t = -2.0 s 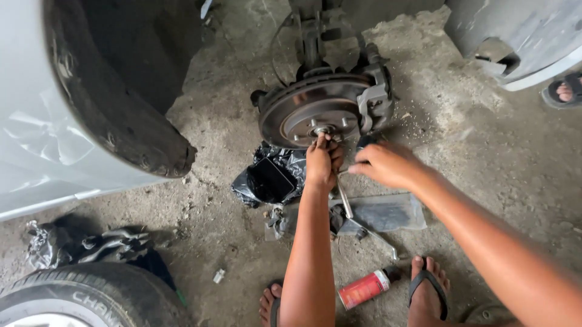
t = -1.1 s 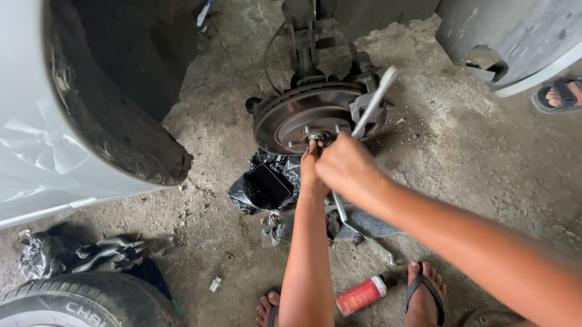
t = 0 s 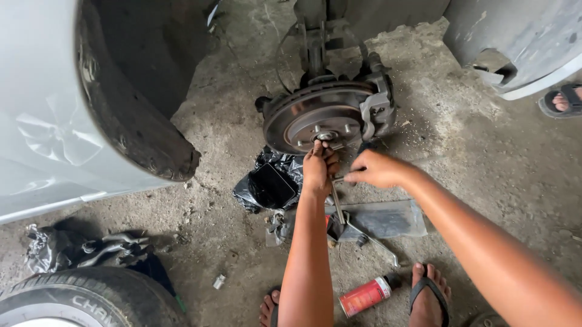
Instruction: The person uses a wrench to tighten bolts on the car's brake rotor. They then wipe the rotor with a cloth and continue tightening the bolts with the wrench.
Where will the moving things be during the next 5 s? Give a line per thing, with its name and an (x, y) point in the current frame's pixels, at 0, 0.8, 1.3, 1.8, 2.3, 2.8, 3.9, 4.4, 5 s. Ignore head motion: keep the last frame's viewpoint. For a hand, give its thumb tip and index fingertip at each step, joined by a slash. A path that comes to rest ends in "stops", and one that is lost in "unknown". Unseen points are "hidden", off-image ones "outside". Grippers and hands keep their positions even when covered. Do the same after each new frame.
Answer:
long silver wrench bar: hidden (393, 101) (417, 161) (421, 152) (369, 118) (419, 113) hidden (382, 133) (395, 114)
right hand: (351, 178)/(354, 185) (337, 167)/(345, 171) (347, 181)/(356, 186) (345, 179)/(353, 179) (327, 170)/(331, 172) (338, 174)/(355, 164) (347, 177)/(359, 183) (342, 177)/(349, 181) (339, 169)/(345, 173)

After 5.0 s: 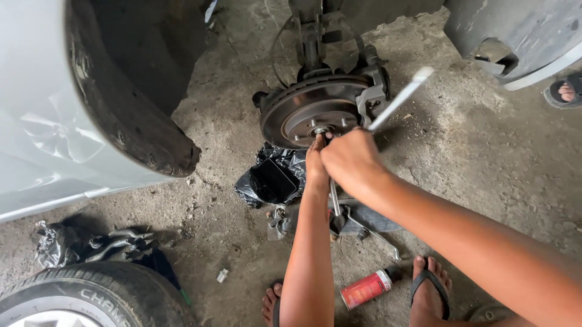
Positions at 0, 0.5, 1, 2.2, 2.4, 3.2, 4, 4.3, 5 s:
long silver wrench bar: (393, 105) hidden hidden (402, 110) (418, 151) hidden hidden (412, 107) (417, 113)
short steel sliding T-handle: (334, 196) (342, 199) (339, 197) (335, 195) (333, 196) (344, 192) stops
right hand: (337, 162)/(343, 166) (353, 173)/(357, 178) (344, 173)/(350, 168) (336, 170)/(348, 170) (341, 172)/(350, 177) (346, 172)/(350, 180) (346, 175)/(347, 181) (350, 166)/(358, 167) (356, 166)/(366, 171)

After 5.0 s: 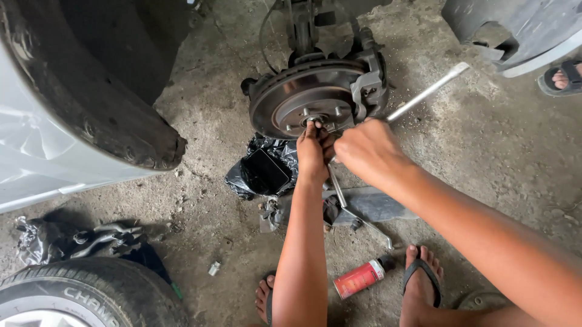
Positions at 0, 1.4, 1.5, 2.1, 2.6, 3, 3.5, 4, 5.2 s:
long silver wrench bar: (416, 100) (384, 189) hidden hidden hidden hidden hidden hidden hidden
short steel sliding T-handle: (336, 186) (327, 211) (325, 220) (318, 213) (317, 218) stops
dark cloth rag: (331, 210) (331, 210) (331, 210) (331, 210) (326, 200) (330, 196) (358, 170) (366, 141) (368, 172)
metal socket: hidden (311, 177) (322, 183) (323, 182) (317, 187) (315, 191) (338, 174) (344, 133) (336, 160)
left hand: (311, 121)/(322, 124) (308, 171)/(312, 178) (311, 198)/(311, 202) (312, 209)/(313, 209) (313, 182)/(318, 185) (318, 188)/(319, 191) (341, 171)/(346, 178) (366, 131)/(361, 133) (345, 168)/(339, 154)
right hand: (351, 155)/(362, 161) (343, 205)/(346, 203) (343, 219)/(343, 219) (329, 187)/(327, 180) (320, 189)/(324, 189) (334, 189)/(336, 186) (357, 157)/(358, 151) (363, 147)/(372, 133) (352, 164)/(346, 157)

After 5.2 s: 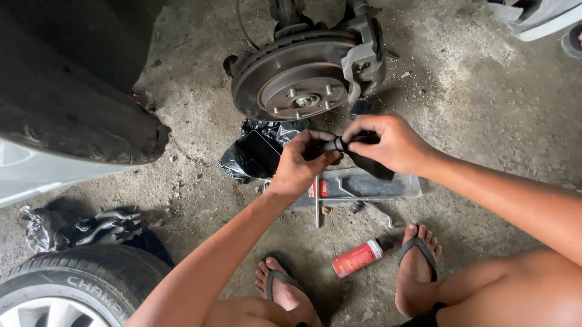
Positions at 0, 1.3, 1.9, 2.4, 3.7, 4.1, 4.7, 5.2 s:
dark cloth rag: (368, 156) (369, 143) (372, 134) (370, 140) (347, 137) (364, 124) (358, 126) (365, 138)
metal socket: (333, 144) (333, 147) (333, 145) (336, 152) (319, 135) (329, 139) (322, 131) (336, 142)
left hand: (342, 154)/(336, 138) (343, 155)/(335, 140) (343, 155)/(335, 140) (348, 160)/(344, 151) (322, 131)/(316, 125) (343, 147)/(326, 133) (331, 136)/(316, 125) (350, 155)/(332, 129)
right hand: (350, 150)/(343, 141) (345, 145)/(348, 142) (350, 145)/(348, 148) (354, 152)/(353, 147) (346, 151)/(335, 127) (355, 135)/(351, 129) (339, 134)/(342, 116) (353, 150)/(354, 148)

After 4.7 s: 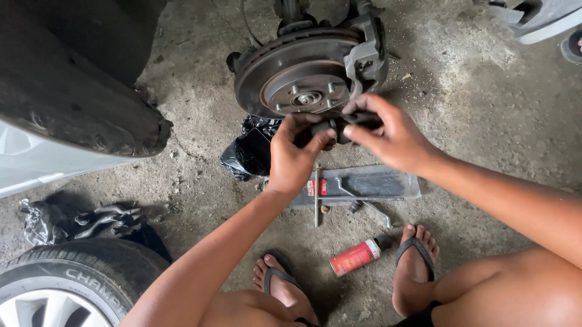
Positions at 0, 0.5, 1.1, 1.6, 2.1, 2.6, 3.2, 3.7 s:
dark cloth rag: (360, 124) (366, 136) (382, 112) (365, 139) (365, 128) (371, 130) (367, 132) (361, 139)
metal socket: (324, 128) (338, 138) (327, 139) (332, 145) (334, 137) (340, 143) stops
left hand: (333, 132)/(318, 121) (351, 151)/(334, 125) (343, 151)/(323, 125) (349, 152)/(340, 129) (340, 148)/(330, 121) (346, 148)/(342, 139) (344, 150)/(338, 136) (336, 146)/(337, 141)
right hand: (342, 130)/(344, 113) (355, 147)/(355, 144) (369, 127)/(365, 106) (355, 139)/(345, 137) (354, 136)/(349, 123) (356, 146)/(355, 143) (354, 140)/(353, 135) (353, 142)/(351, 147)

